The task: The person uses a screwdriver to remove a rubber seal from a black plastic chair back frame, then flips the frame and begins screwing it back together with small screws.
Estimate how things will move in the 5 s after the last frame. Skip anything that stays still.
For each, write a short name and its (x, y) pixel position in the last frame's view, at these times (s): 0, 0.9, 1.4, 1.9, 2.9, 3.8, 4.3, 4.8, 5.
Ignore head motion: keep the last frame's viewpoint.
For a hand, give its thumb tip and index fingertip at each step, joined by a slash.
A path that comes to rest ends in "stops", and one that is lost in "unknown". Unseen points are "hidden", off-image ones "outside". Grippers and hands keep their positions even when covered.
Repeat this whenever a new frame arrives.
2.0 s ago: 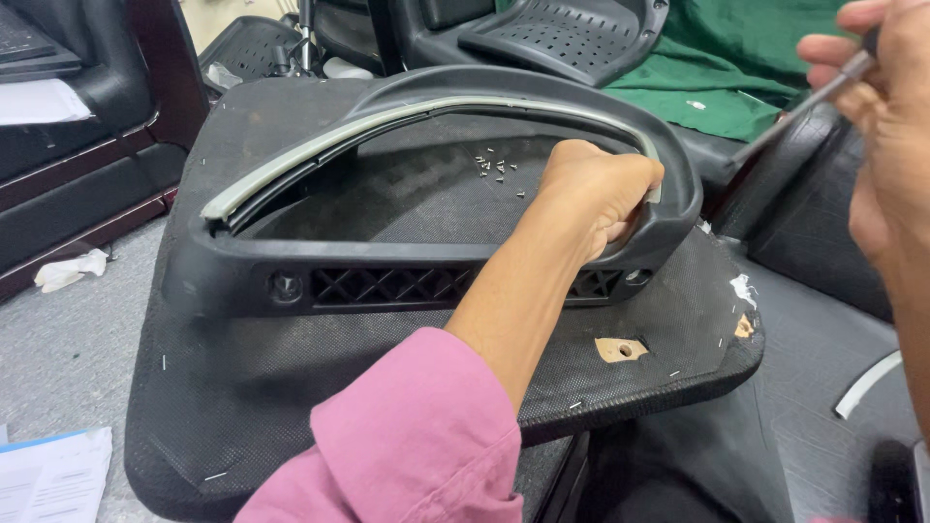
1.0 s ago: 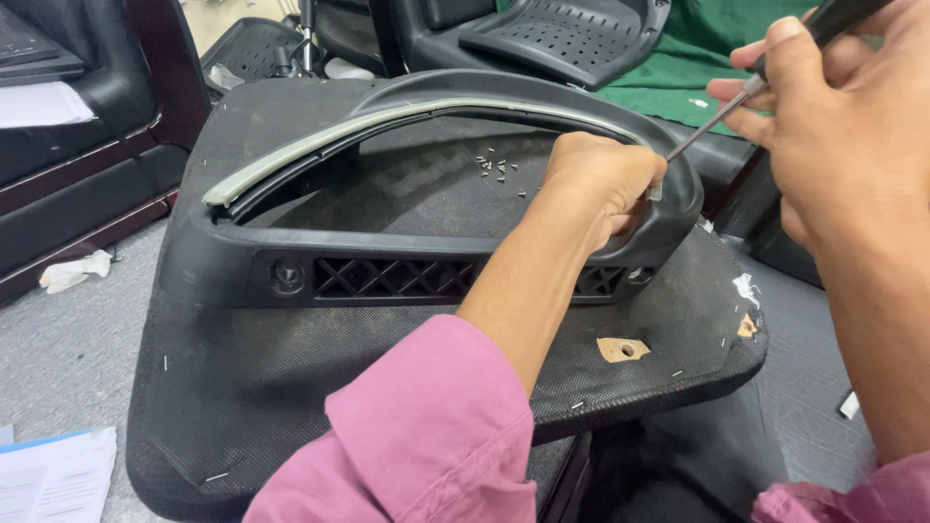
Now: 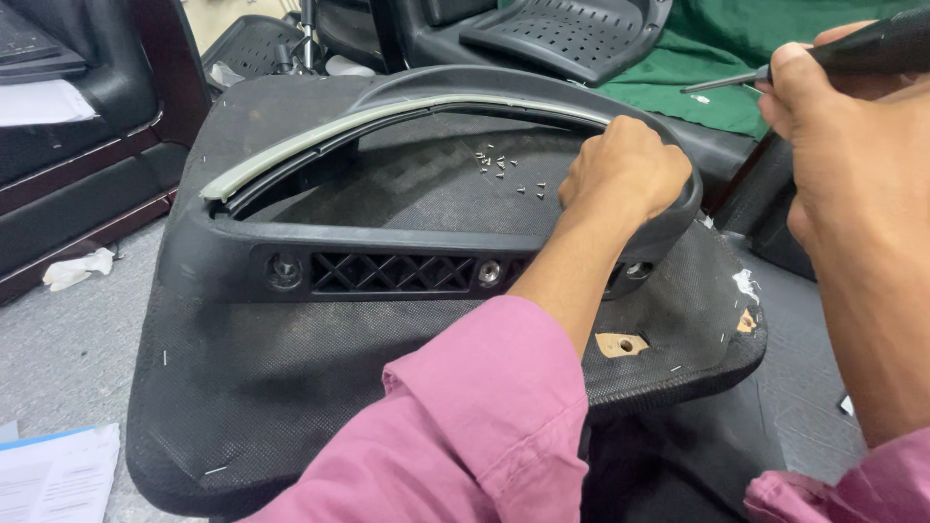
black-handled screwdriver: (843, 58) (760, 95) (722, 114) (710, 120) (693, 137) (636, 101) (627, 103) (615, 108) (613, 110)
black plastic loop frame: (443, 247) (445, 242) (523, 250) (534, 256) (472, 246) (467, 248) (453, 245) stops
grey rubber seal strip: (440, 99) (444, 96) (442, 100) (450, 102) (580, 122) (553, 118) (524, 108) stops
left hand: (654, 168)/(644, 165) (674, 155)/(646, 149) (601, 114)/(620, 77) (597, 135)/(618, 120) (525, 120)/(547, 118) (511, 113)/(530, 110) (491, 115)/(503, 103) (487, 111)/(497, 104) (486, 112)/(494, 105)
right hand: (781, 59)/(824, 43) (688, 93)/(704, 89) (668, 112)/(687, 101) (661, 120)/(680, 103) (646, 140)/(667, 110) (592, 104)/(607, 85) (583, 109)/(596, 82) (576, 115)/(583, 91) (569, 120)/(578, 92)

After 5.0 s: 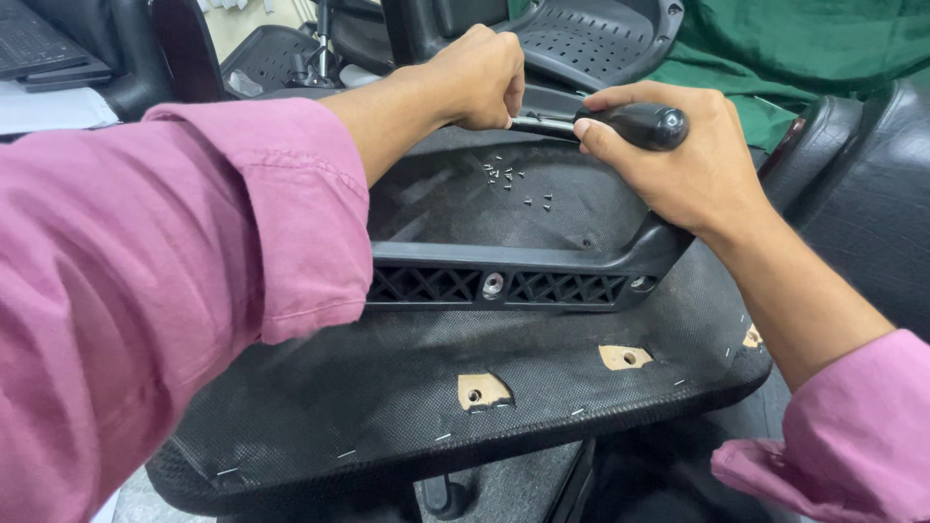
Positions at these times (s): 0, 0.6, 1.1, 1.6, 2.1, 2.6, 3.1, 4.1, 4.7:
black-handled screwdriver: (625, 123) (630, 107) (611, 114) (583, 123) (570, 124) (570, 132) (548, 142) (547, 144) (529, 147)
grey rubber seal strip: (532, 122) (491, 115) (492, 113) (472, 110) (462, 110) (454, 111) (445, 113) (434, 115) (424, 116)
left hand: (496, 122)/(505, 115) (470, 118)/(478, 106) (473, 118)/(481, 105) (451, 119)/(462, 101) (437, 119)/(447, 105) (406, 145)/(421, 109) (404, 145)/(426, 109) (355, 171)/(375, 126) (341, 175)/(364, 129)
right hand: (580, 133)/(590, 105) (574, 114)/(584, 86) (558, 120)/(569, 87) (546, 141)/(552, 106) (532, 139)/(535, 94) (526, 154)/(532, 110) (510, 166)/(513, 115) (507, 169)/(510, 121) (494, 173)/(493, 109)

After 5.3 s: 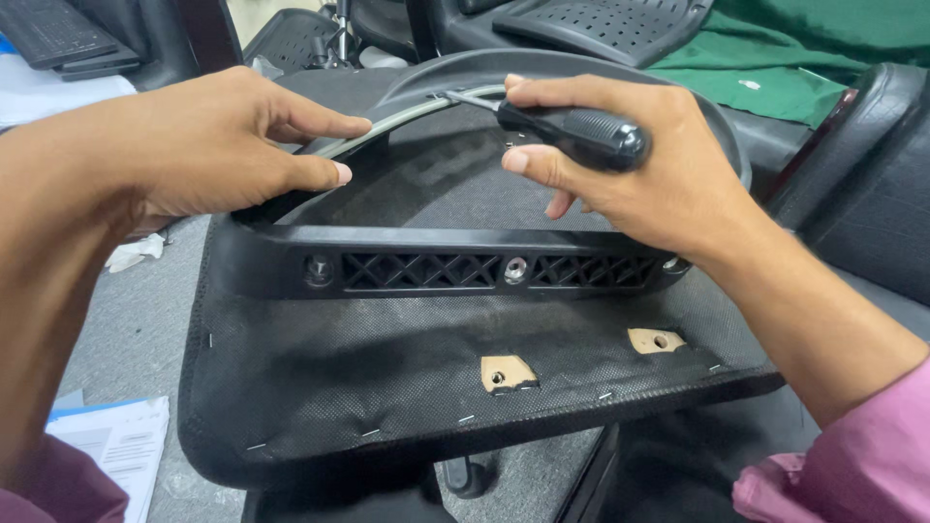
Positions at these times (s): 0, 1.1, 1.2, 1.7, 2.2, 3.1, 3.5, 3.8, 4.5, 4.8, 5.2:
black-handled screwdriver: (555, 128) (542, 139) (543, 136) (535, 150) (487, 246) (467, 289) (454, 275) (467, 266) (457, 273) stops
black plastic loop frame: (477, 243) (480, 245) (482, 246) (479, 249) (391, 252) (376, 251) (493, 251) (511, 244) (495, 248) (481, 240) (495, 243)
grey rubber seal strip: (458, 96) (457, 111) (459, 110) (450, 115) (469, 114) (479, 110) (489, 94) (492, 99) (478, 96) stops
left hand: (346, 179)/(361, 133) (335, 293)/(300, 159) (331, 284)/(283, 166) (299, 249)/(239, 183) (296, 244)/(211, 199) (308, 253)/(166, 105) (282, 247)/(262, 137) (273, 255)/(255, 129) (274, 262)/(258, 141) (293, 254)/(259, 140) (288, 254)/(243, 148)
right hand: (515, 156)/(516, 78) (508, 166)/(505, 104) (507, 171)/(499, 118) (497, 179)/(491, 119) (417, 312)/(424, 202) (407, 323)/(428, 221) (412, 330)/(440, 203) (427, 329)/(448, 210) (421, 334)/(441, 217) stops

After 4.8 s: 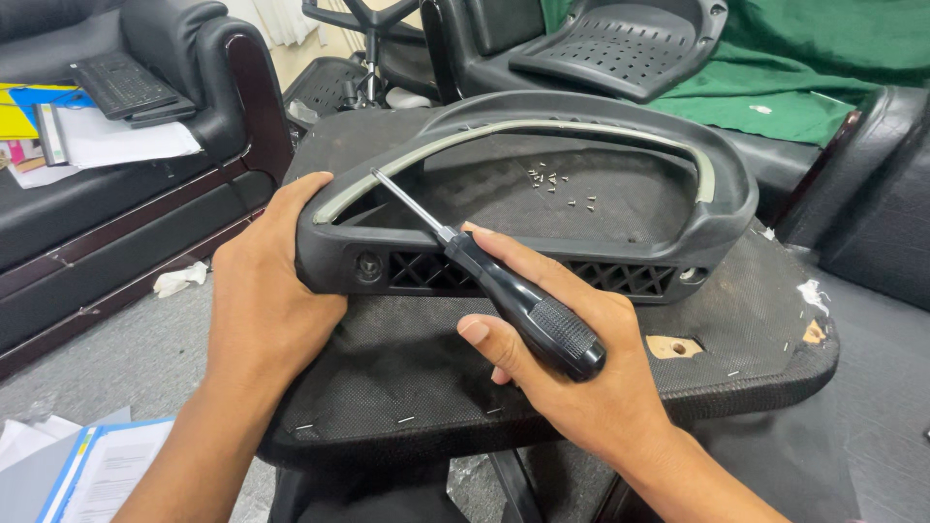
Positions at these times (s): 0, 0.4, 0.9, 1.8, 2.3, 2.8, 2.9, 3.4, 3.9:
black-handled screwdriver: (491, 276) (491, 278) (493, 283) (493, 301) (521, 294) (560, 243) (569, 253) (550, 222) (552, 203)
black plastic loop frame: (516, 250) (528, 253) (535, 261) (533, 265) (508, 247) (488, 244) (494, 242) (483, 269) (498, 257)
grey rubber seal strip: (511, 125) (514, 124) (528, 118) (540, 81) (501, 52) (497, 60) (502, 45) (463, 49) (472, 10)
black fabric chair seat: (436, 317) (436, 317) (449, 323) (516, 221) stops
left hand: (349, 269)/(324, 173) (343, 269)/(308, 179) (312, 282)/(268, 309) (375, 187)/(377, 191) (368, 191)/(366, 171) (398, 177)/(404, 154) (400, 175)/(409, 149) (393, 196)/(407, 162) (372, 175)/(362, 161)
right hand: (466, 329)/(479, 232) (465, 327)/(480, 231) (473, 333)/(484, 246) (484, 337)/(486, 268) (528, 317)/(520, 283) (628, 209)/(550, 244) (623, 219)/(566, 244) (598, 236)/(559, 220) (533, 263)/(517, 242)

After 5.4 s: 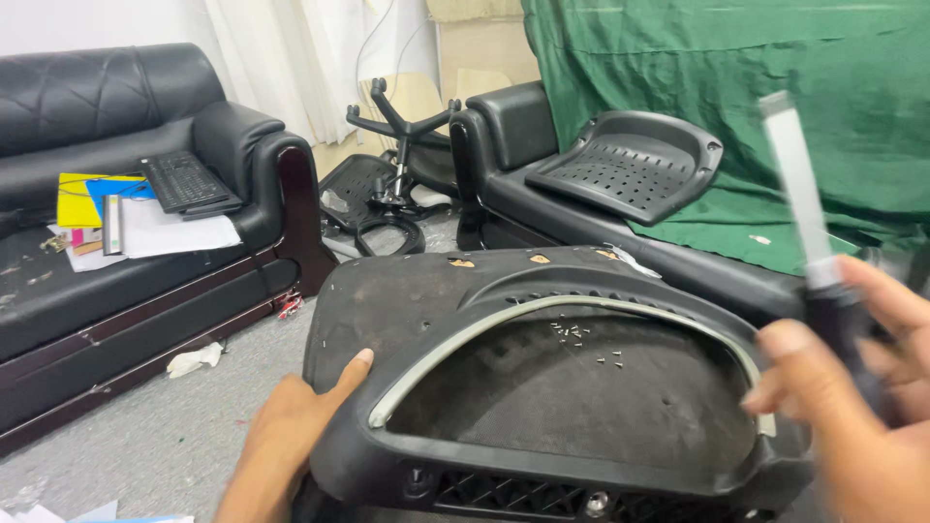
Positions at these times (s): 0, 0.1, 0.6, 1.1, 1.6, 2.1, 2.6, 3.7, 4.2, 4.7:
black-handled screwdriver: (831, 305) (923, 271) (845, 395) (819, 410) (820, 413) (893, 302) (462, 438) (580, 329) (635, 363) (676, 354)
black plastic loop frame: (559, 472) (559, 472) (559, 472) (559, 472) (559, 472) (559, 472) (435, 500) (550, 289) (561, 284) (576, 286)
grey rubber seal strip: (559, 301) (559, 301) (559, 301) (559, 301) (559, 301) (559, 301) (525, 310) (541, 311) (547, 310) (572, 310)
black fabric chair seat: (559, 400) (553, 399) (552, 404) (532, 409) (528, 410) (551, 399) stops
left hand: (368, 357)/(313, 402) (362, 362)/(323, 414) (350, 360)/(337, 403) (325, 368)/(302, 411) (321, 363)/(310, 403) (320, 322)/(325, 315) (376, 353)/(382, 331) (455, 333)/(401, 305) (496, 311)/(461, 275) (548, 312)/(496, 278)
right hand: (792, 356)/(816, 325) (870, 319)/(858, 340) (809, 411)/(798, 424) (783, 421)/(792, 444) (771, 423)/(789, 446) (787, 342)/(798, 371) (477, 479)/(470, 428) (583, 382)/(594, 318) (643, 395)/(641, 338) (679, 387)/(684, 333)

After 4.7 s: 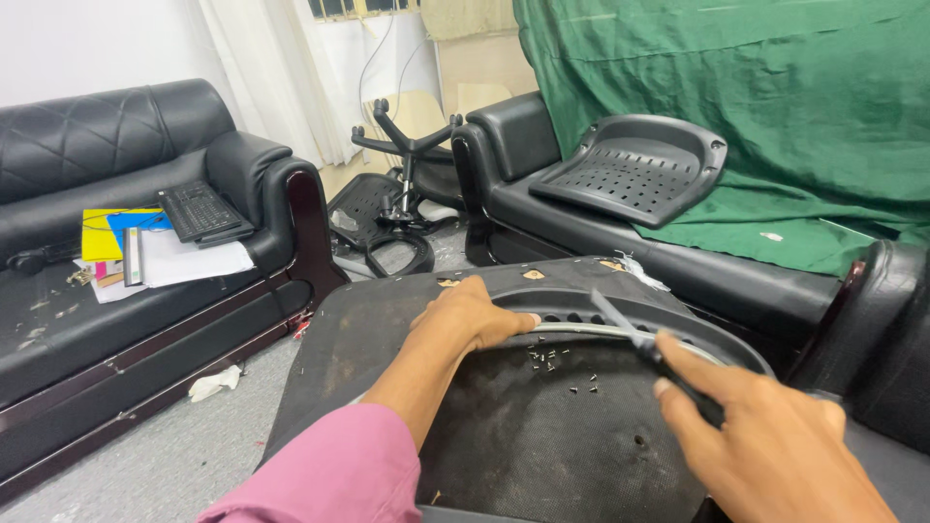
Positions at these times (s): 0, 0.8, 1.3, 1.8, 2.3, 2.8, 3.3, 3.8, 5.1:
black-handled screwdriver: (666, 363) (792, 388) (869, 415) outside (929, 399) outside outside outside outside
black plastic loop frame: (559, 301) (606, 309) (525, 309) (532, 307) (549, 303) (549, 302) (547, 303) (552, 301) (548, 228)
grey rubber seal strip: (549, 328) (457, 348) (523, 331) (529, 329) (537, 327) (537, 324) (535, 326) (539, 325) (525, 255)
left hand: (537, 326)/(486, 294) (561, 343)/(613, 329) (641, 385)/(673, 336) (690, 366)/(663, 331) (754, 434)/(739, 460) (722, 487)/(727, 497) (718, 482)/(713, 497) (712, 501)/(709, 516) (789, 310)/(743, 274)
right hand: (668, 397)/(673, 341) (794, 395)/(805, 362) (862, 421)/(869, 385) outside outside outside outside/(922, 434) outside/(895, 456) (900, 505)/(876, 511)

